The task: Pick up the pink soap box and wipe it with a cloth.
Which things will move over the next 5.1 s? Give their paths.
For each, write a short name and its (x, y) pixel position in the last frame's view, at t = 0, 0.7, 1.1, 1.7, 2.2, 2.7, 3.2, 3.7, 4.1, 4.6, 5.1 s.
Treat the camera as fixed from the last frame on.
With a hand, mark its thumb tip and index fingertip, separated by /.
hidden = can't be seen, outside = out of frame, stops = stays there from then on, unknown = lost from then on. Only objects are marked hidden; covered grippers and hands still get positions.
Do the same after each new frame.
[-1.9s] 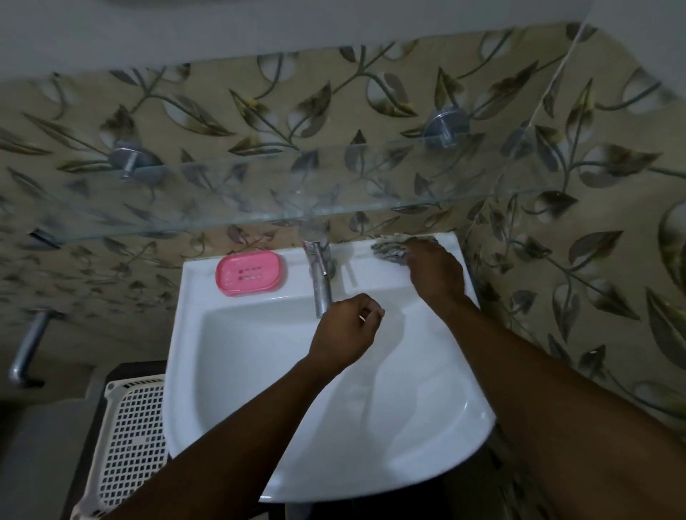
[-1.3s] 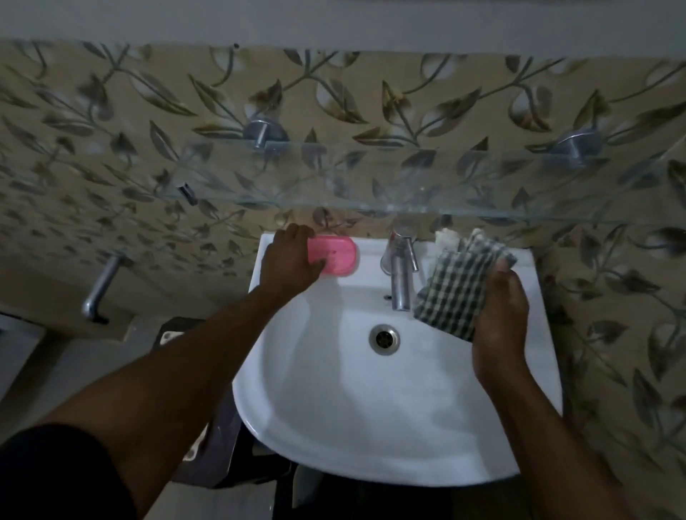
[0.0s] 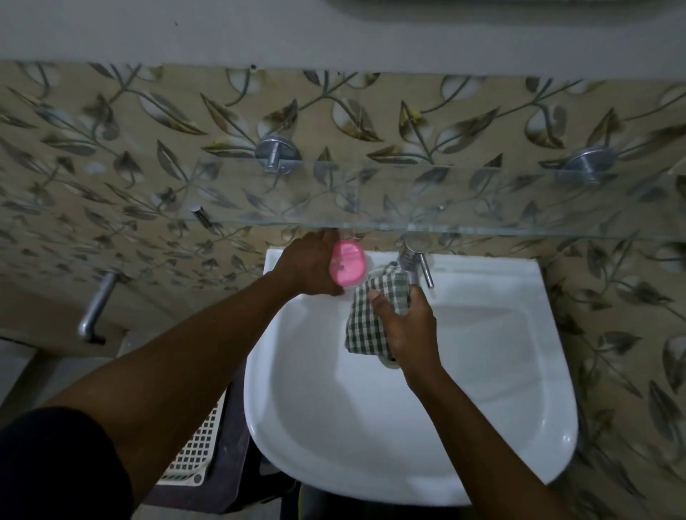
pink slotted soap box: (343, 263) (359, 356) (398, 323) (390, 356) (410, 385) (404, 388) (390, 381) (380, 370) (383, 364) (384, 365) (383, 369)
green and white checked cloth: (375, 311) (411, 372) (484, 399) (496, 397) (427, 356) (403, 357) (390, 366) (395, 369) (391, 432) (393, 431) (390, 408)
left hand: (342, 295)/(334, 238) (365, 335)/(356, 337) (379, 333)/(375, 333) (410, 394)/(413, 343) (371, 321)/(442, 333) (372, 321)/(439, 345) (368, 316)/(428, 342) (362, 306)/(422, 340) (360, 308)/(411, 343) (357, 311)/(406, 345) (355, 309)/(417, 354)
right hand: (374, 289)/(389, 284) (419, 341)/(425, 336) (506, 369)/(512, 366) (500, 368)/(521, 355) (441, 351)/(432, 331) (405, 359)/(402, 339) (388, 375)/(404, 356) (386, 376)/(409, 373) (374, 445)/(386, 402) (383, 437)/(395, 404) (399, 411)/(408, 368)

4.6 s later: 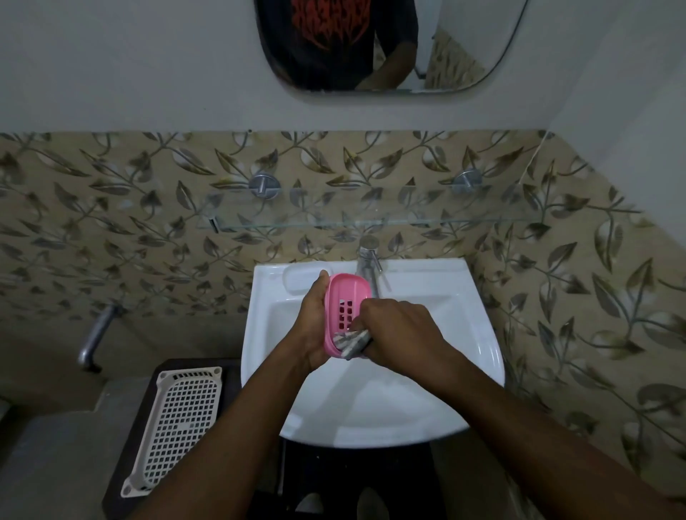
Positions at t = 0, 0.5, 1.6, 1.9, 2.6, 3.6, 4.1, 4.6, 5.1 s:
pink slotted soap box: (346, 311) (344, 308) (344, 316) (336, 303) (343, 308) (336, 283) (332, 291) (340, 296) (332, 293)
green and white checked cloth: (353, 342) (351, 333) (337, 290) (341, 326) (343, 285) (362, 302) (364, 291) (374, 287) (370, 285)
left hand: (324, 273)/(361, 299) (323, 272)/(365, 295) (328, 270)/(365, 284) (313, 268)/(354, 288) (320, 266)/(358, 282) (325, 271)/(359, 279) (350, 281)/(354, 268) (362, 305)/(354, 265) (352, 298)/(347, 266)
right hand: (346, 345)/(353, 326) (357, 332)/(361, 306) (335, 293)/(339, 284) (341, 328)/(347, 305) (358, 280)/(354, 276) (345, 273)/(338, 284) (345, 274)/(359, 265) (362, 257)/(373, 265) (360, 245)/(364, 255)

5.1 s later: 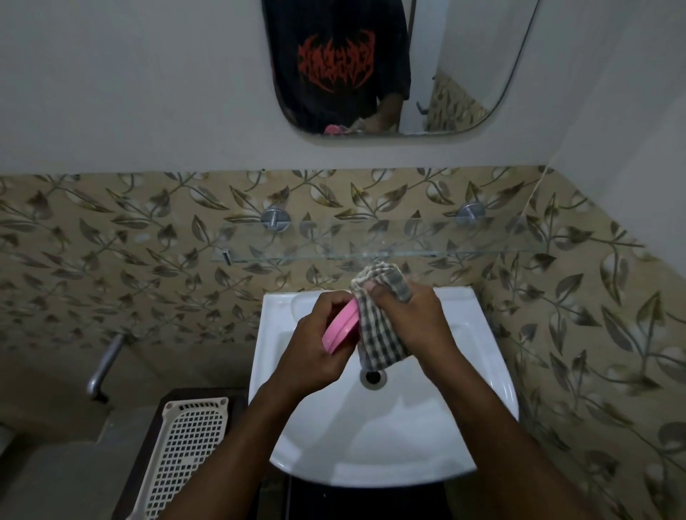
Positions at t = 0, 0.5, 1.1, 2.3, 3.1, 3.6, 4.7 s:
pink slotted soap box: (341, 326) (338, 336) (329, 334) (330, 341) (326, 338) (327, 337) (326, 319)
green and white checked cloth: (378, 318) (370, 324) (356, 332) (376, 349) (351, 352) (360, 352) (366, 324)
left hand: (361, 331)/(356, 299) (348, 337)/(346, 319) (328, 333)/(334, 331) (313, 352)/(327, 343) (307, 355)/(316, 345) (306, 353)/(320, 333) (314, 322)/(328, 308)
right hand: (369, 279)/(372, 289) (359, 329)/(362, 306) (348, 321)/(352, 310) (358, 329)/(371, 313) (340, 334)/(345, 325) (357, 310)/(357, 321) (360, 303)/(369, 294)

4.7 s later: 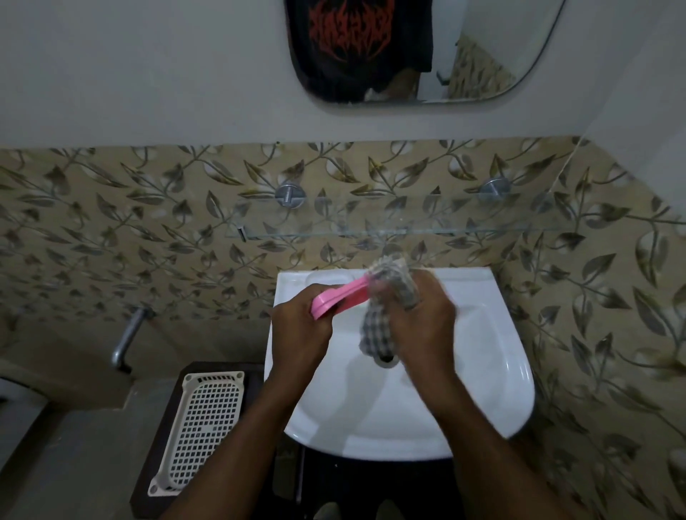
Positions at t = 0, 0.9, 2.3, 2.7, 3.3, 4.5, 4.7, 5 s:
pink slotted soap box: (343, 297) (334, 296) (332, 291) (320, 305) (343, 322) (332, 313) (329, 290) (336, 306)
green and white checked cloth: (385, 302) (381, 295) (362, 359) (408, 321) (344, 287) (317, 296) (321, 334) (329, 283)
left hand: (331, 300)/(345, 286) (328, 305)/(336, 286) (282, 271)/(344, 262) (285, 278)/(337, 273) (314, 287)/(360, 287) (320, 275)/(349, 280) (303, 269)/(348, 280) (313, 273)/(350, 277)
right hand: (378, 280)/(388, 272) (381, 260)/(386, 264) (360, 304)/(358, 313) (400, 288)/(412, 287) (342, 289)/(340, 275) (331, 305)/(316, 281) (338, 341)/(319, 322) (333, 286)/(328, 262)

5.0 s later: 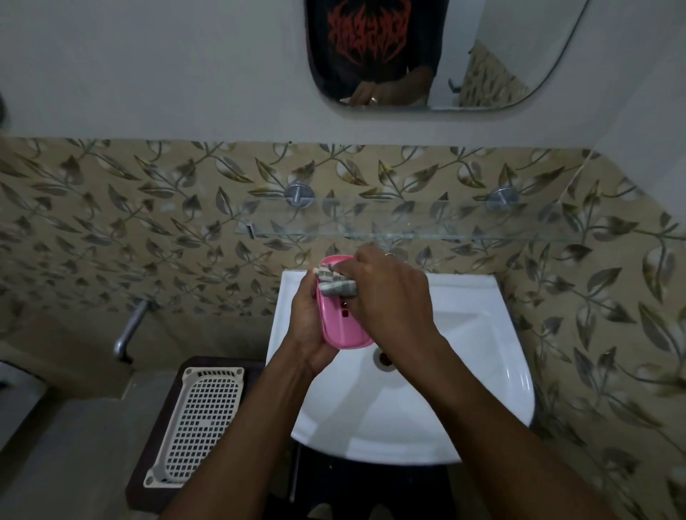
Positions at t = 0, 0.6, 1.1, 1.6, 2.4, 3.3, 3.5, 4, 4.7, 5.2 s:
pink slotted soap box: (341, 307) (337, 316) (323, 288) (320, 281) (323, 286) (318, 280) (325, 283) (322, 280) (338, 284) (329, 293)
green and white checked cloth: (336, 283) (326, 273) (356, 305) (352, 299) (362, 302) (343, 307) (344, 277) (345, 303) (357, 257) (343, 259)
left hand: (320, 273)/(357, 278) (318, 272)/(349, 273) (285, 259)/(343, 271) (276, 257)/(341, 254) (275, 265)/(336, 261) (279, 248)/(333, 253) (293, 248)/(341, 259) (285, 250)/(339, 257) (297, 251)/(350, 256) (307, 257)/(346, 255)
right hand: (340, 287)/(335, 262) (330, 275)/(329, 261) (348, 309)/(354, 298) (344, 304)/(353, 293) (348, 304)/(361, 300) (351, 312)/(339, 293) (346, 282)/(345, 264) (339, 300)/(334, 280) (352, 263)/(366, 252) (333, 256)/(348, 248)

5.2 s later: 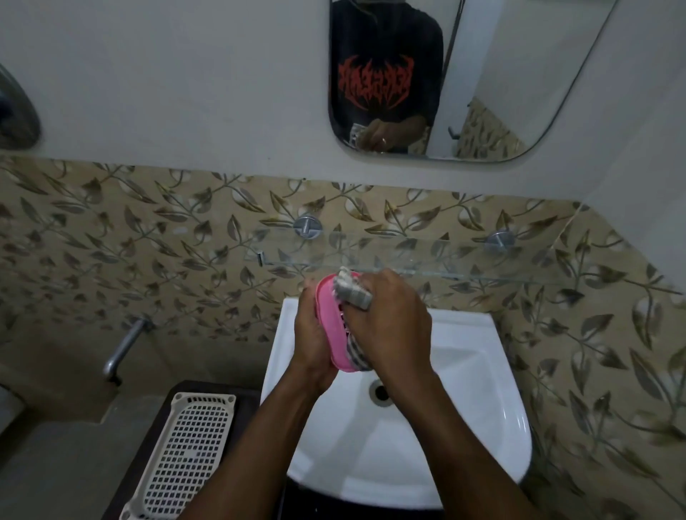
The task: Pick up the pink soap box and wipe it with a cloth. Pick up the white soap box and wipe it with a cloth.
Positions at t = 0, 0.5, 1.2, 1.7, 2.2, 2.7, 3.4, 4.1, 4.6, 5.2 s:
pink slotted soap box: (336, 324) (330, 304) (323, 332) (333, 358) (390, 356) (452, 327) stops
green and white checked cloth: (352, 293) (323, 346) (350, 349) (361, 424) (429, 402) (479, 369) (469, 361) (433, 403) (442, 417) (449, 416)
white soap box: hidden hidden hidden (335, 315) (335, 315) (335, 315) (335, 315) (335, 315) (333, 319) (359, 330)
left hand: (316, 288)/(354, 288) (303, 283)/(339, 292) (288, 304)/(335, 309) (319, 319)/(318, 332) (359, 341)/(360, 348) (429, 332)/(425, 330) (435, 342)/(428, 336) (321, 310)/(316, 318) (310, 321)/(309, 326) (328, 322)/(326, 328)
right hand: (343, 289)/(356, 282) (325, 354)/(318, 331) (343, 331)/(351, 341) (336, 395)/(350, 374) (414, 367)/(412, 382) (471, 333)/(468, 354) (460, 335)/(462, 345) (423, 376)/(422, 378) (435, 388)/(431, 387) (448, 382)/(442, 389)

